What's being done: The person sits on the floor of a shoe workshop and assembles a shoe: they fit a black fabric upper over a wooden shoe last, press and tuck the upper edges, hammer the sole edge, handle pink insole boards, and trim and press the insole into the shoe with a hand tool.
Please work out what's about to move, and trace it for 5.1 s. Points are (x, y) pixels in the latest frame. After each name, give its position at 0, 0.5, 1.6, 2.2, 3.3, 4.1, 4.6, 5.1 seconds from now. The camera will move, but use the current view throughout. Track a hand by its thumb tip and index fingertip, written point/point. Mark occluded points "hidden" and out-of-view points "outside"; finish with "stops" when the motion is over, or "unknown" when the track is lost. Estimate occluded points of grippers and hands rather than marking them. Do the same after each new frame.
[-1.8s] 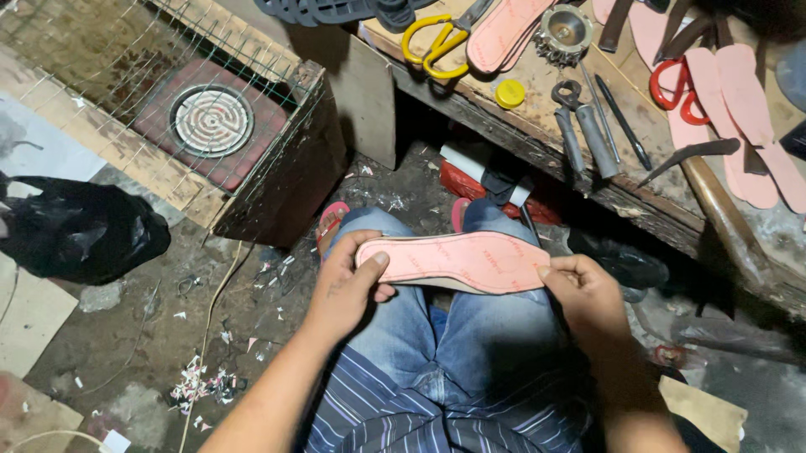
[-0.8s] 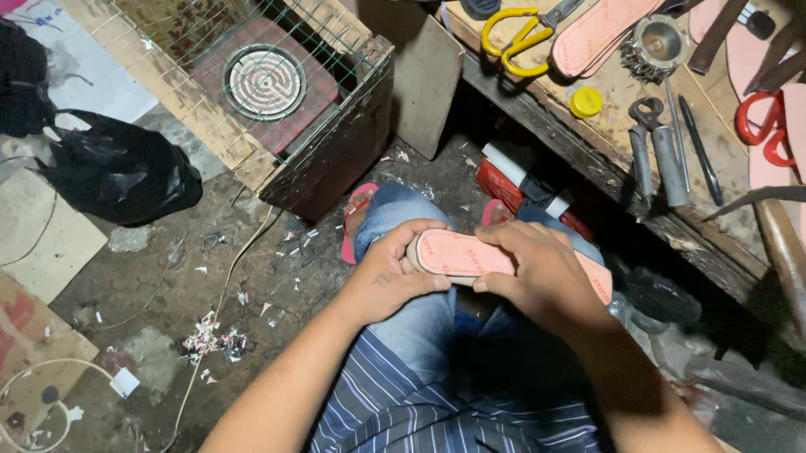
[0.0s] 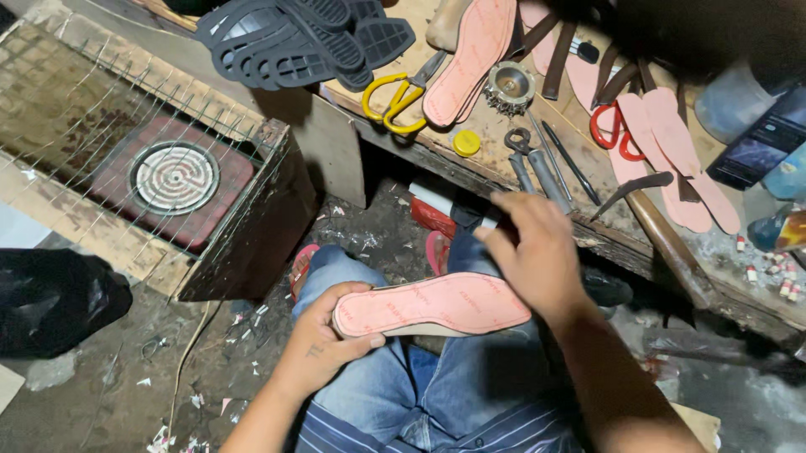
wooden shoe last with pink insole: (431, 311) (432, 292) (428, 285) (430, 296) (434, 340) stops
grey-handled pincers: (531, 169) (589, 144) (613, 166) stops
left hand: (378, 342)/(370, 291) (380, 325)/(372, 277) (377, 317)/(368, 269) (381, 333)/(369, 282) (382, 369)/(374, 314) (379, 363)/(371, 310) stops
right hand: (476, 243)/(492, 198) (595, 165)/(601, 148) (509, 127)/(514, 122) (540, 156)/(543, 150) (363, 348)/(362, 342) (345, 346)/(348, 337) (363, 346)/(362, 336) (357, 343)/(357, 336)

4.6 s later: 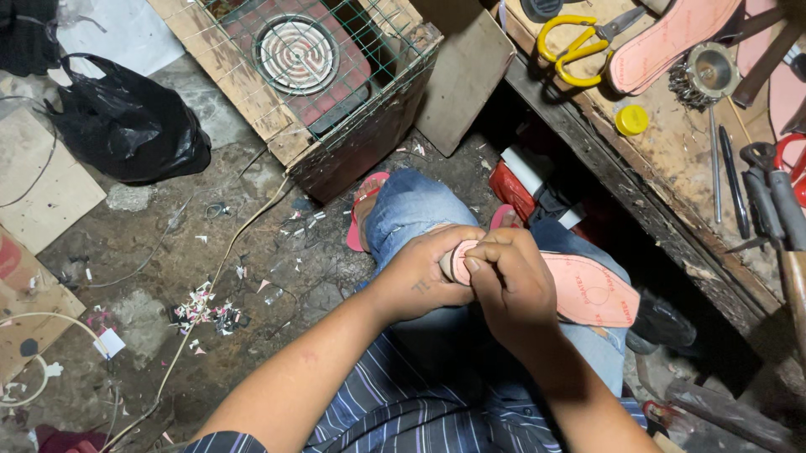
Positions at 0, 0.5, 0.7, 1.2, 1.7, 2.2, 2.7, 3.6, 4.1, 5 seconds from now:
wooden shoe last with pink insole: (552, 283) (546, 281) (547, 281) (541, 282) (553, 281) (553, 273) (554, 262) (534, 261) (546, 266) (547, 250)
wooden-handled cobbler's hammer: (797, 282) (797, 282) (797, 282) (797, 282) (797, 282) (797, 282) (797, 282) (792, 282) outside (553, 287)
left hand: (476, 292)/(485, 238) (471, 287)/(485, 234) (471, 288)/(485, 234) (475, 289)/(483, 238) (474, 289)/(484, 239) (482, 282)/(487, 232) (480, 271)/(484, 225) (474, 274)/(481, 223) (484, 274)/(489, 224) (486, 266)/(490, 219)
right hand: (472, 262)/(474, 253) (468, 257)/(471, 251) (468, 257)/(472, 251) (458, 263)/(462, 256) (456, 273)/(459, 252) (460, 258)/(464, 246) (463, 250)/(469, 235) (762, 296)/outside outside (529, 326)/(542, 286)

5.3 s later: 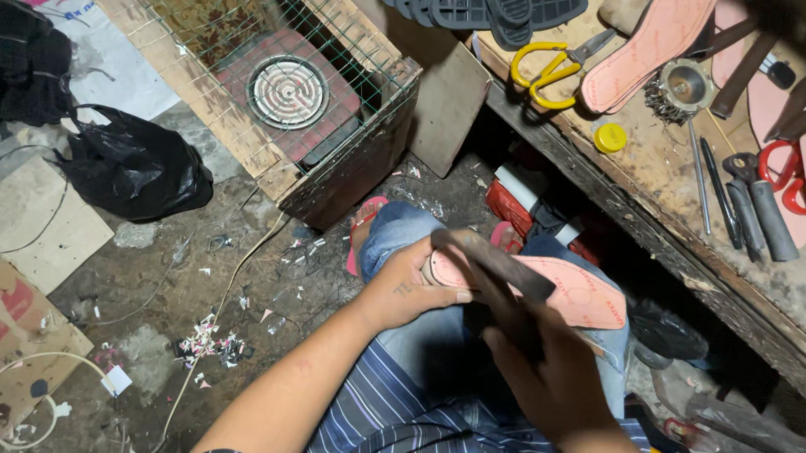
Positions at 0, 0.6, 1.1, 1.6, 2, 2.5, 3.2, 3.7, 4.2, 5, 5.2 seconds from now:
wooden shoe last with pink insole: (529, 287) (533, 288) (520, 280) (523, 281) (524, 279) (516, 284) (585, 314) (508, 368) (492, 360) (469, 369) (471, 366)
wooden-handled cobbler's hammer: (508, 306) (441, 241) (505, 291) (515, 301) (545, 326) (718, 300) outside stops
left hand: (464, 298)/(467, 251) (457, 299)/(465, 256) (457, 291)/(462, 241) (459, 292)/(462, 244) (460, 291)/(462, 246) (454, 297)/(449, 250) (579, 356)/(597, 267) (493, 294)/(549, 338) (468, 294)/(523, 304) (500, 343)/(507, 290) (501, 335)/(509, 286)
right hand: (494, 339)/(518, 305) (439, 264)/(452, 241) (500, 333)/(520, 279) (513, 351)/(538, 289) (500, 348)/(518, 296) (689, 344)/(745, 306) (744, 358)/(764, 333) (577, 349)/(592, 297) (542, 342)/(554, 290) (509, 344)/(527, 279) (508, 341)/(521, 284)

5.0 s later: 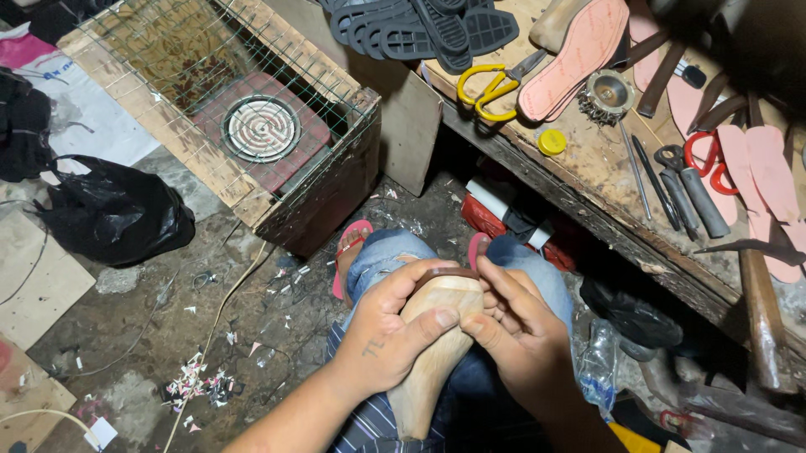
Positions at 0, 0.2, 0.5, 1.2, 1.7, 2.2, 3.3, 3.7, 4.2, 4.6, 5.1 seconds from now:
wooden shoe last with pink insole: (432, 346) (434, 343) (427, 297) (417, 258) (403, 260) (456, 330) (482, 289) (488, 285) (493, 279) stops
left hand: (452, 314)/(456, 269) (453, 307)/(458, 266) (413, 222)/(418, 208) (366, 194)/(381, 196) (374, 174)/(385, 166) (492, 319)/(484, 257) (508, 333)/(545, 283) (536, 339)/(559, 295) (537, 330)/(553, 290) stops
right hand: (469, 323)/(480, 263) (469, 321)/(476, 268) (476, 297)/(473, 255) (460, 337)/(479, 285) (484, 327)/(486, 298) (510, 316)/(507, 264) (556, 338)/(567, 325) (564, 337)/(576, 324) (595, 280)/(594, 262) (615, 165)/(620, 157) (632, 161)/(637, 164)

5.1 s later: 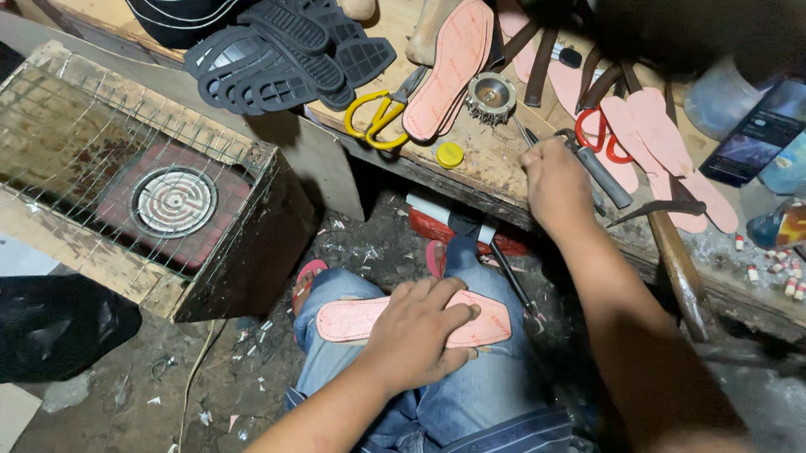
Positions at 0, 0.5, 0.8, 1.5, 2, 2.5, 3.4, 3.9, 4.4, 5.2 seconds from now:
wooden shoe last with pink insole: (413, 320) (414, 326) (414, 331) (411, 328) (414, 332) (416, 336) (413, 330) (414, 331) (414, 330) (419, 323)
left hand: (469, 362)/(473, 313) (472, 367)/(466, 315) (474, 370)/(468, 306) (473, 364)/(470, 310) (473, 371)/(470, 318) (474, 379)/(471, 324) (473, 370)/(472, 315) (475, 369)/(474, 314) (476, 368)/(474, 313) (477, 357)/(474, 310)
right hand: (527, 162)/(533, 162) (498, 334)/(497, 320) (489, 340)/(498, 324) (479, 335)/(488, 327) (483, 339)/(491, 317) (495, 342)/(495, 325) (501, 334)/(499, 326) (493, 339)/(489, 332) (490, 336)/(488, 330) (487, 328)/(489, 319)

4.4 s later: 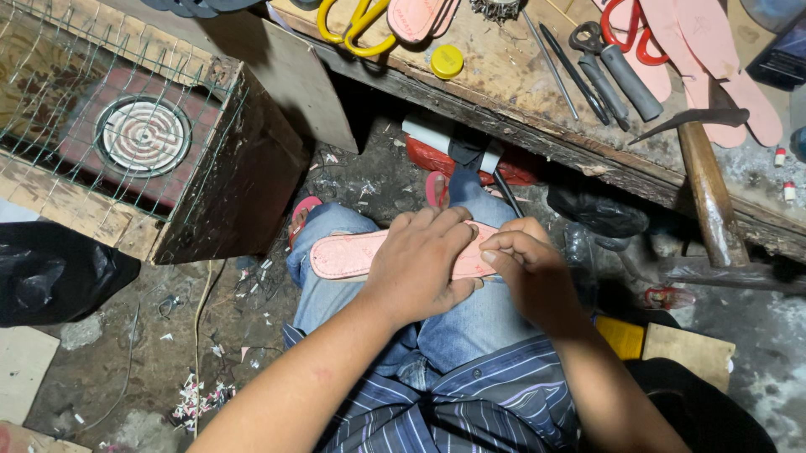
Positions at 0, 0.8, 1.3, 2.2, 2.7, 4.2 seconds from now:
wooden shoe last with pink insole: (408, 254) (413, 246) (414, 255) (415, 259) (416, 255) (393, 280)
wooden-handled cobbler's hammer: (705, 177) (705, 177) (705, 177) (571, 288) (586, 325) (712, 164)
left hand: (474, 289)/(472, 232) (475, 278)/(471, 229) (475, 290)/(470, 240) (476, 294)/(472, 245) (477, 291)/(472, 240) (384, 241)/(374, 207)
right hand: (489, 257)/(487, 251) (486, 249)/(489, 239) (485, 264)/(490, 242) (575, 330)/(592, 278) (557, 346)/(577, 314) (469, 358)/(464, 261)

